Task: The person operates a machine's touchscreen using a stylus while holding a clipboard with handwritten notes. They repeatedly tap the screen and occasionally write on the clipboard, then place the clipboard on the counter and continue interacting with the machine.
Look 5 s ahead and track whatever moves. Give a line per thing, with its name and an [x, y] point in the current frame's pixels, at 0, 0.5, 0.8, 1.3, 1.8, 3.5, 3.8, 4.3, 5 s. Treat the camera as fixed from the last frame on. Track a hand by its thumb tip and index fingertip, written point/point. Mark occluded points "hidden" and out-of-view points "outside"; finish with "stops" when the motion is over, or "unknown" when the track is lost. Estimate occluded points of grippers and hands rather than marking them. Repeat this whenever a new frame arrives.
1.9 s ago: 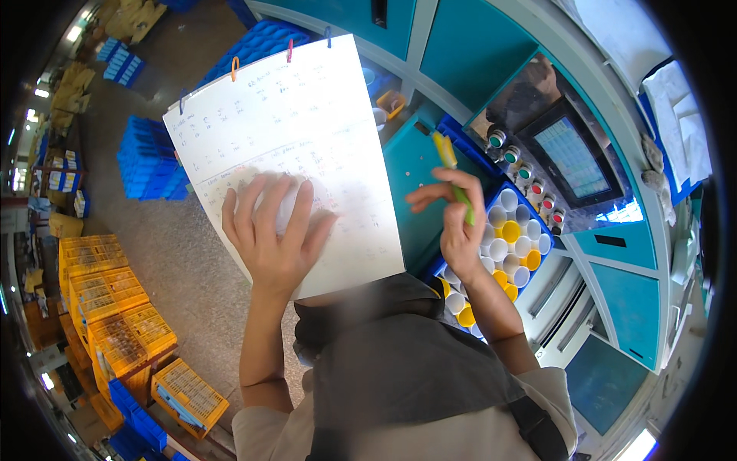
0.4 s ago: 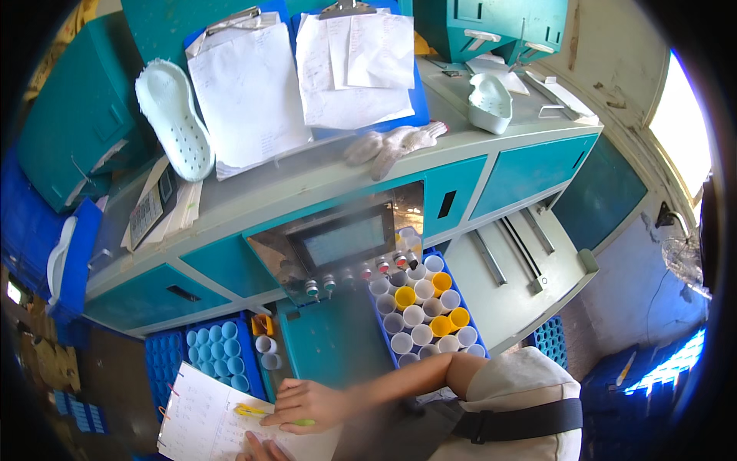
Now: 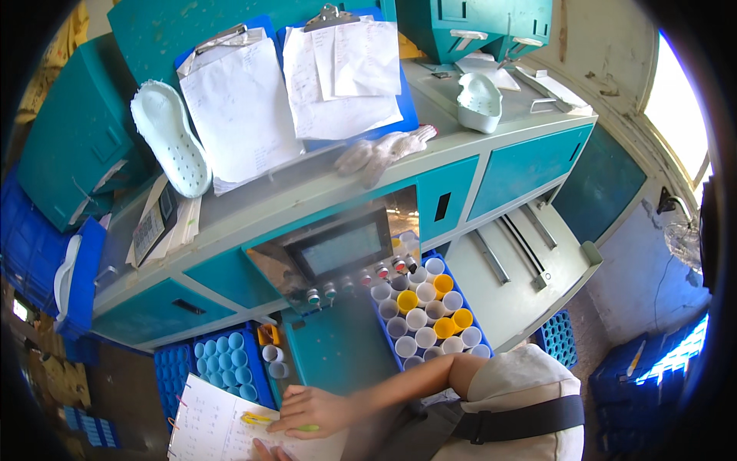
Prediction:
yellow and green stylus pen: [279, 423] [288, 412] [288, 411] [287, 411] [324, 420] [366, 266] [354, 280] [371, 280] [371, 267]
clipboard of handwritten notes with colored clips: [244, 429] [246, 437] [247, 441] [247, 440] [247, 435] [253, 440] [253, 441] [254, 441] [248, 435]
left hand: [277, 445]/[255, 439] [287, 442]/[263, 437] [287, 443]/[261, 443] [294, 440]/[262, 437] [291, 440]/[261, 436] [278, 447]/[253, 445] [277, 448]/[253, 445] [277, 448]/[253, 446] [286, 444]/[260, 442]
right hand: [288, 434]/[271, 428] [300, 419]/[279, 419] [301, 415]/[279, 417] [301, 415]/[278, 416] [337, 427]/[317, 426] [365, 271]/[358, 259] [356, 284]/[346, 273] [369, 280]/[362, 271] [371, 273]/[362, 263]

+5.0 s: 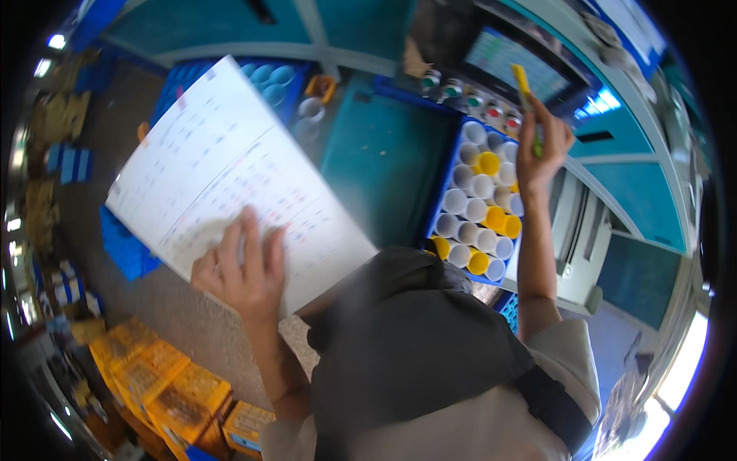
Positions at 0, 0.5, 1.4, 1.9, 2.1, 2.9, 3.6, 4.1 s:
yellow and green stylus pen: [530, 109] [532, 114] [529, 116] [530, 120] [529, 127] [546, 125] [558, 130] [541, 135]
left hand: [278, 228]/[247, 211] [281, 226]/[249, 210] [262, 229]/[234, 212] [261, 230]/[233, 212] [262, 230]/[234, 212] [275, 227]/[248, 212] [260, 227]/[233, 210] [259, 228]/[233, 210]
right hand: [522, 114]/[527, 98] [526, 116]/[531, 105] [526, 119]/[530, 112] [527, 119]/[531, 111] [527, 125]/[530, 119] [543, 126]/[546, 116] [555, 131]/[561, 123] [538, 132]/[543, 128]

